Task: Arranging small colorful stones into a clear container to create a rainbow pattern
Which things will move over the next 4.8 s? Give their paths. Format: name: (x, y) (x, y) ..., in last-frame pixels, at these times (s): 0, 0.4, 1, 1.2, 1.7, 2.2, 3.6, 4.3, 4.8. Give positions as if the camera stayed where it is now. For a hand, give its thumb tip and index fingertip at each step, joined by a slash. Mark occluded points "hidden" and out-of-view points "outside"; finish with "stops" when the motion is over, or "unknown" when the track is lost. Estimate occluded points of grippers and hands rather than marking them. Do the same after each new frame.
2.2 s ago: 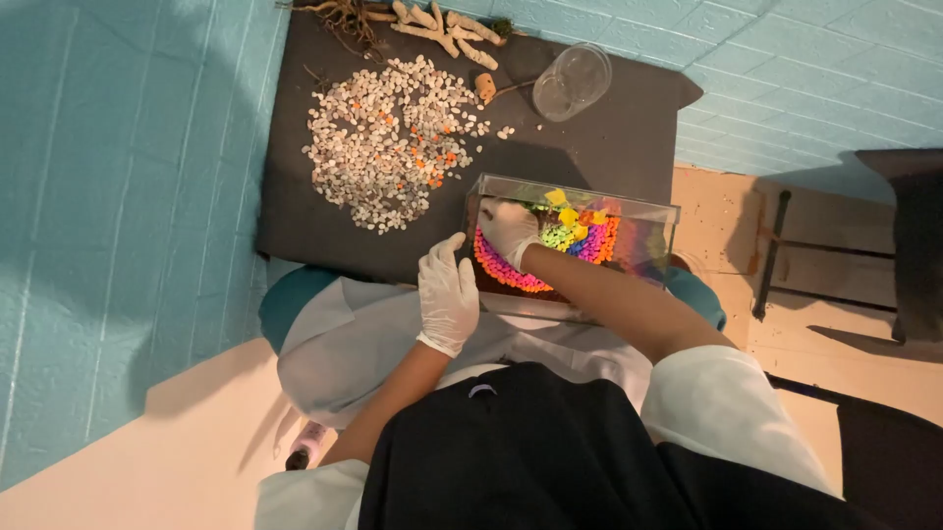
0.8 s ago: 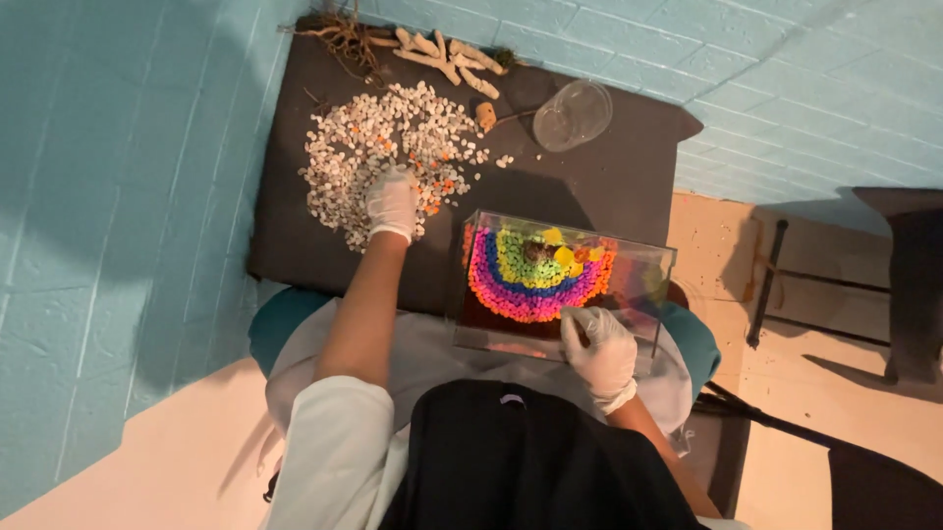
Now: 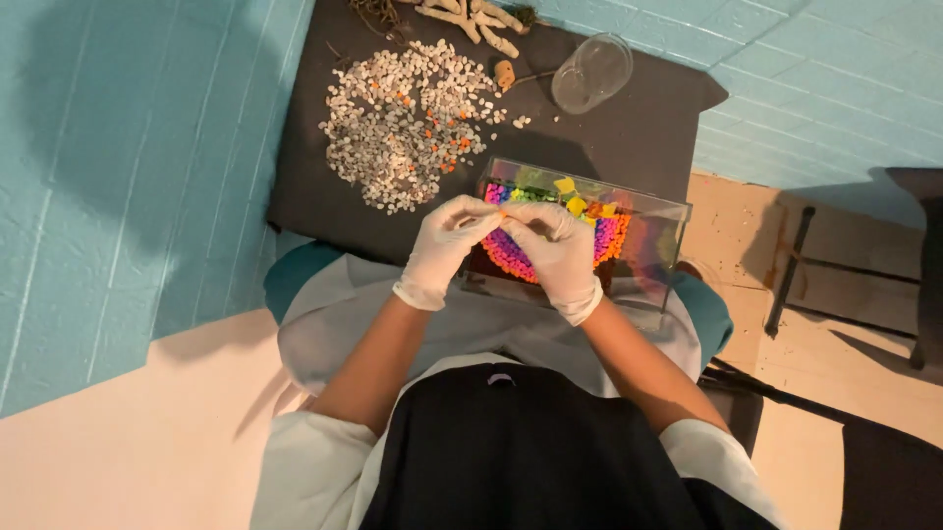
left hand: (502, 212)/(498, 207) (423, 224)/(427, 222) (397, 238)/(406, 234) (396, 236)/(404, 234) (391, 235)/(401, 233) (440, 189)/(439, 187) (503, 231)/(499, 222) (468, 249)/(460, 225) (474, 249)/(474, 227)
right hand: (499, 223)/(505, 211) (501, 229)/(500, 222) (480, 207)/(493, 207) (481, 210)/(494, 211) (479, 210)/(493, 210) (552, 264)/(555, 257) (524, 241)/(526, 228) (510, 221)/(509, 219) (492, 211)/(492, 213)

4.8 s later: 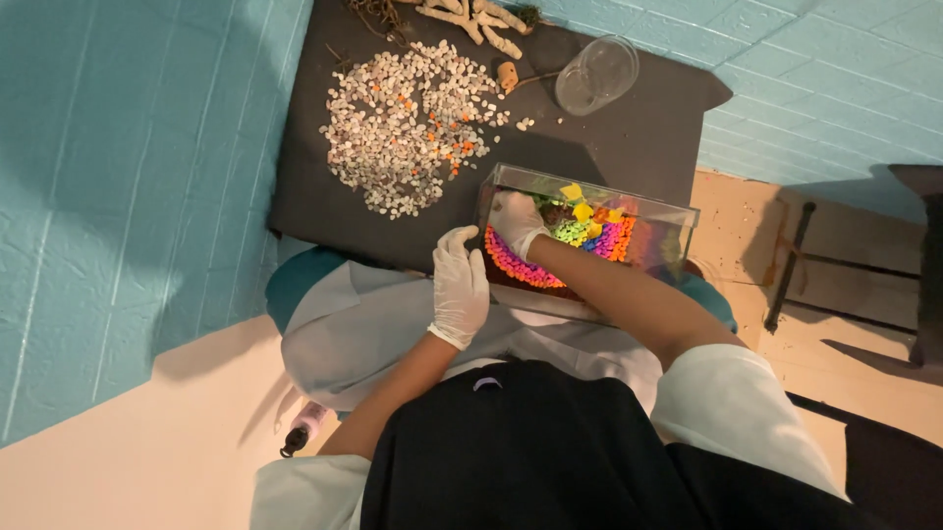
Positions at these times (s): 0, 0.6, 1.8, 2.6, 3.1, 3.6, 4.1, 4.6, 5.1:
left hand: (475, 253)/(474, 230) (475, 252)/(478, 233) (431, 138)/(427, 136) (508, 230)/(515, 220) (478, 233)/(467, 222) (480, 274)/(469, 262) stops
right hand: (491, 211)/(492, 213) (491, 216)/(491, 214) (562, 265)/(566, 262) (522, 241)/(520, 226) (513, 238)/(513, 225) (485, 215)/(487, 211) (488, 209)/(491, 206) (480, 221)/(491, 218) (482, 220)/(493, 217)

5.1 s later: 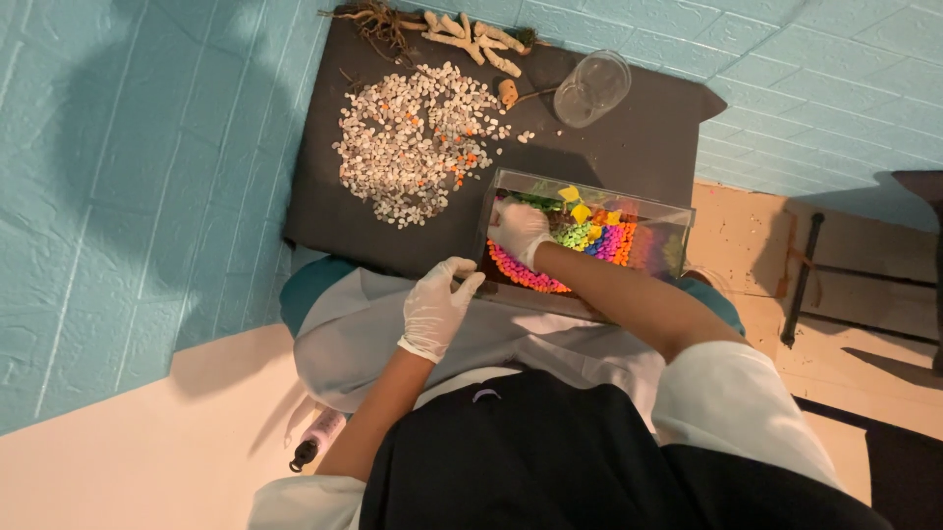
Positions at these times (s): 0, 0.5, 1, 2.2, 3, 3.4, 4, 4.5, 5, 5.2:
left hand: (483, 276)/(472, 268) (437, 206)/(436, 199) (476, 157)/(474, 147) (484, 262)/(487, 252) (440, 277)/(443, 271) (420, 274)/(424, 269) (420, 261)/(425, 255) (414, 248)/(416, 241) (425, 182)/(419, 185) (415, 182)/(415, 190)
right hand: (484, 230)/(495, 228) (567, 277)/(574, 270) (573, 272)/(580, 268) (532, 293)/(528, 284) (531, 259)/(530, 250) (491, 228)/(491, 225) (496, 235)/(492, 236) (503, 251)/(504, 252) (556, 282)/(558, 284) (556, 280)/(559, 282)

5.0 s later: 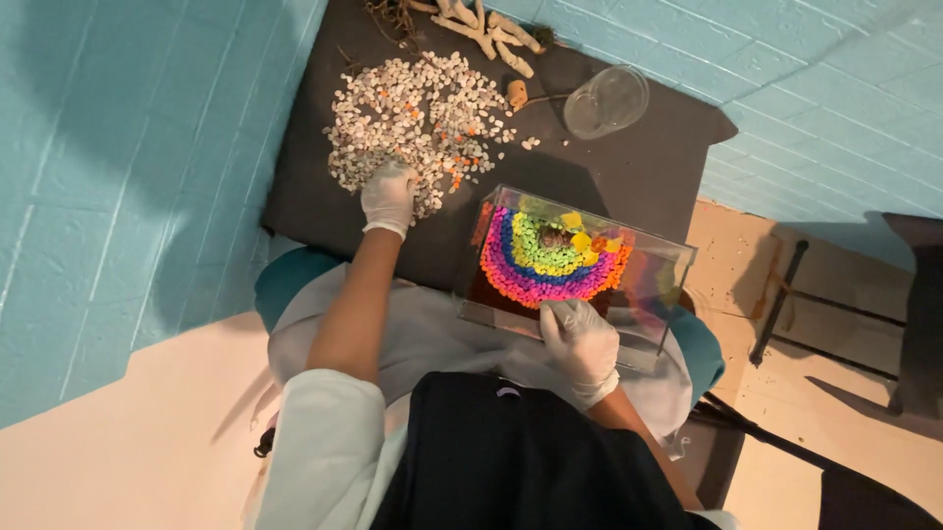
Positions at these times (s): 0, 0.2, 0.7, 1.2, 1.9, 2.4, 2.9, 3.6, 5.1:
small orange stone: hidden hidden (457, 192) (502, 265) hidden hidden hidden hidden hidden
small orange stone: (454, 184) (454, 184) (454, 184) (454, 184) (454, 184) (454, 184) (454, 184) (454, 184) (501, 244)
left hand: (418, 178)/(412, 180) (408, 176)/(407, 185) (452, 203)/(454, 201) (502, 263)/(500, 259) (429, 254)/(429, 250) (428, 253)/(433, 249) (426, 250)/(432, 246) (414, 244)/(422, 241) (499, 245)/(498, 243)
right hand: (546, 310)/(548, 311) (546, 309)/(549, 312) (549, 302)/(541, 310) (500, 274)/(503, 260) (484, 259)/(487, 251) (474, 252)/(488, 250) (476, 254)/(489, 254) (481, 257)/(490, 257) (503, 252)/(507, 245)

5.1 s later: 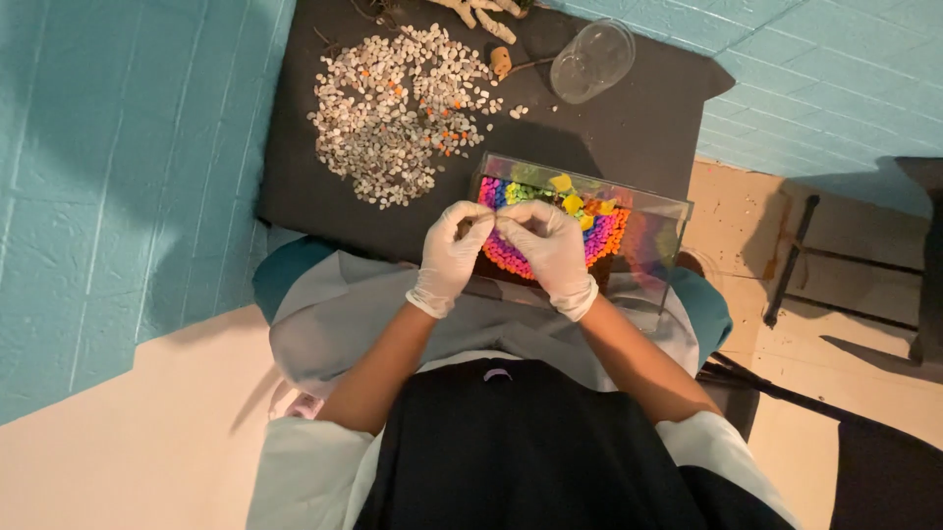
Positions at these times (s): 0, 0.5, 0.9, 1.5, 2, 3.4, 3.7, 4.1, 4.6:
small orange stone: hidden hidden hidden hidden hidden hidden (461, 149) (494, 215) hidden
left hand: (492, 215)/(491, 213) (432, 214)/(435, 209) (400, 224)/(406, 220) (405, 227)/(410, 223) (404, 230)/(409, 226) (455, 127)/(449, 137) (453, 150)/(453, 154) (489, 217)/(487, 211) (477, 224)/(466, 216)
right hand: (496, 221)/(500, 214) (486, 234)/(485, 230) (477, 227)/(487, 226) (475, 230)/(491, 230) (474, 224)/(489, 223) (546, 268)/(549, 265) (542, 265)/(543, 264) (498, 223)/(496, 210) (483, 231)/(479, 227)

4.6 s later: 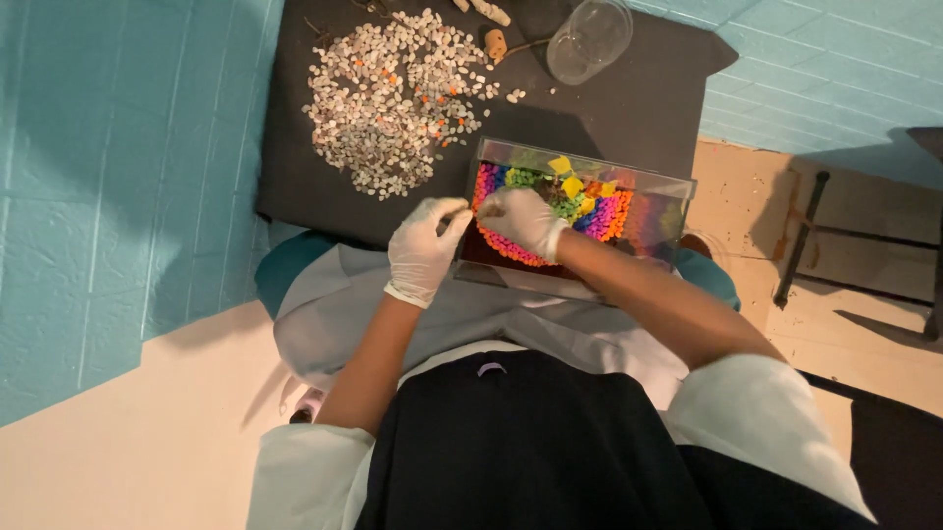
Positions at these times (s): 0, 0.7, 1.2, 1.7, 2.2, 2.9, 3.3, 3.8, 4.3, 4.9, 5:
left hand: (474, 213)/(462, 206) (474, 217)/(464, 213) (391, 169)/(393, 162) (392, 84)/(394, 82) (400, 87)/(393, 82) (575, 266)/(573, 250) (646, 274)/(644, 265) (612, 219)/(608, 218) (569, 196)/(574, 190) (614, 201)/(624, 201) (624, 200)/(633, 205)
right hand: (481, 221)/(477, 217) (475, 208)/(490, 214) (512, 245)/(519, 243) (547, 248)/(553, 243) (563, 243)/(567, 250) (590, 267)/(589, 258) (650, 280)/(657, 275) (746, 279)/(745, 277) (723, 273)/(723, 278) stops

